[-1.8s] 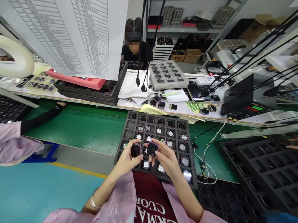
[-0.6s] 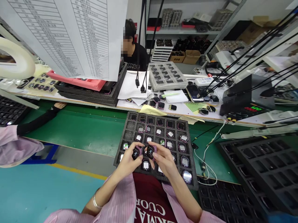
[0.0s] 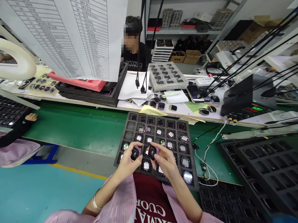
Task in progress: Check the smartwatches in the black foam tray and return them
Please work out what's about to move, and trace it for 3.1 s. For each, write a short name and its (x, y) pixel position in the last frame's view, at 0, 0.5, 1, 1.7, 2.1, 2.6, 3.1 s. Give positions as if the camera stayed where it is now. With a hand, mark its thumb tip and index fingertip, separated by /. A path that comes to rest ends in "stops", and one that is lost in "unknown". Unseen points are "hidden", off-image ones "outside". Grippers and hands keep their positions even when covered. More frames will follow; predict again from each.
right hand: (154, 155)/(151, 143) (154, 155)/(150, 143) (156, 156)/(151, 144) (154, 154)/(149, 142) (155, 154)/(152, 139) (154, 153)/(151, 140) (156, 147)/(151, 139)

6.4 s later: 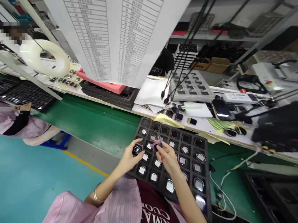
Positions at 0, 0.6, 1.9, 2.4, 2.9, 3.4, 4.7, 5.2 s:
purple-cased smartwatch: (137, 149) (145, 162) hidden hidden (147, 167) (150, 165) (154, 164) (154, 163)
purple-cased smartwatch: (157, 146) (168, 170) (173, 175) (179, 182) (178, 183) (182, 179) (179, 173) (179, 174)
left hand: (143, 151)/(143, 139) (151, 164)/(150, 150) unknown
right hand: (158, 144)/(155, 142) (169, 168)/(166, 155) (170, 179)/(162, 164) (173, 187)/(165, 168) (177, 183)/(167, 163) (180, 176)/(172, 162) (174, 170)/(171, 157) (181, 168)/(174, 156)

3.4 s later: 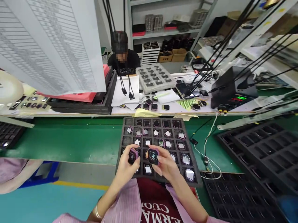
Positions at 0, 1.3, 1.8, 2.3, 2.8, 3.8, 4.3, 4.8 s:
purple-cased smartwatch: (132, 157) (136, 155) (134, 154) (132, 154) (127, 142) hidden hidden (127, 142)
purple-cased smartwatch: (153, 157) (153, 155) (155, 155) (151, 151) (129, 122) (131, 126) stops
purple-cased smartwatch: (138, 123) (138, 123) (138, 123) (138, 123) (139, 125) (140, 129) (140, 137) (140, 148)
purple-cased smartwatch: (147, 123) (147, 123) (147, 123) (147, 123) (147, 123) (152, 132) (156, 146) (160, 150)
left hand: (139, 157)/(138, 147) (136, 156)/(139, 144) (136, 153)/(138, 143) (133, 153)/(135, 142) (129, 144)/(128, 137) (145, 130)/(143, 133) unknown
right hand: (157, 156)/(149, 146) (152, 153)/(149, 143) (158, 149)/(151, 142) (149, 154)/(148, 139) (127, 125)/(128, 119) (152, 130)/(154, 131) (166, 148)/(158, 139) (170, 155)/(160, 144)

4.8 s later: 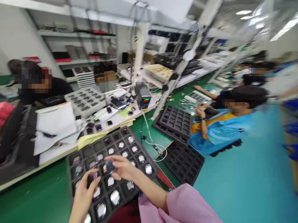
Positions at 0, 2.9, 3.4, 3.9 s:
purple-cased smartwatch: (92, 178) (89, 184) (76, 184) (76, 185)
purple-cased smartwatch: (110, 165) (109, 172) (104, 167) (102, 169)
left hand: (101, 174)/(98, 170) (95, 179)/(92, 171) (88, 181)/(91, 166) (96, 182)/(92, 167)
right hand: (114, 165)/(105, 160) (114, 173)/(103, 164) (108, 167)/(103, 155) (107, 168)/(102, 155)

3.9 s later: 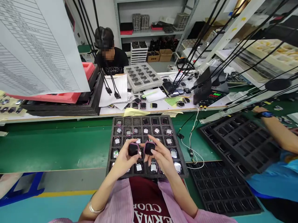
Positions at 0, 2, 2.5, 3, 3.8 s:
purple-cased smartwatch: (149, 148) (151, 159) (152, 160) (153, 158) (150, 150)
right hand: (152, 150)/(149, 135) (154, 164)/(146, 149) (156, 166)/(147, 151) (157, 163)/(147, 147) (152, 151)/(148, 138)

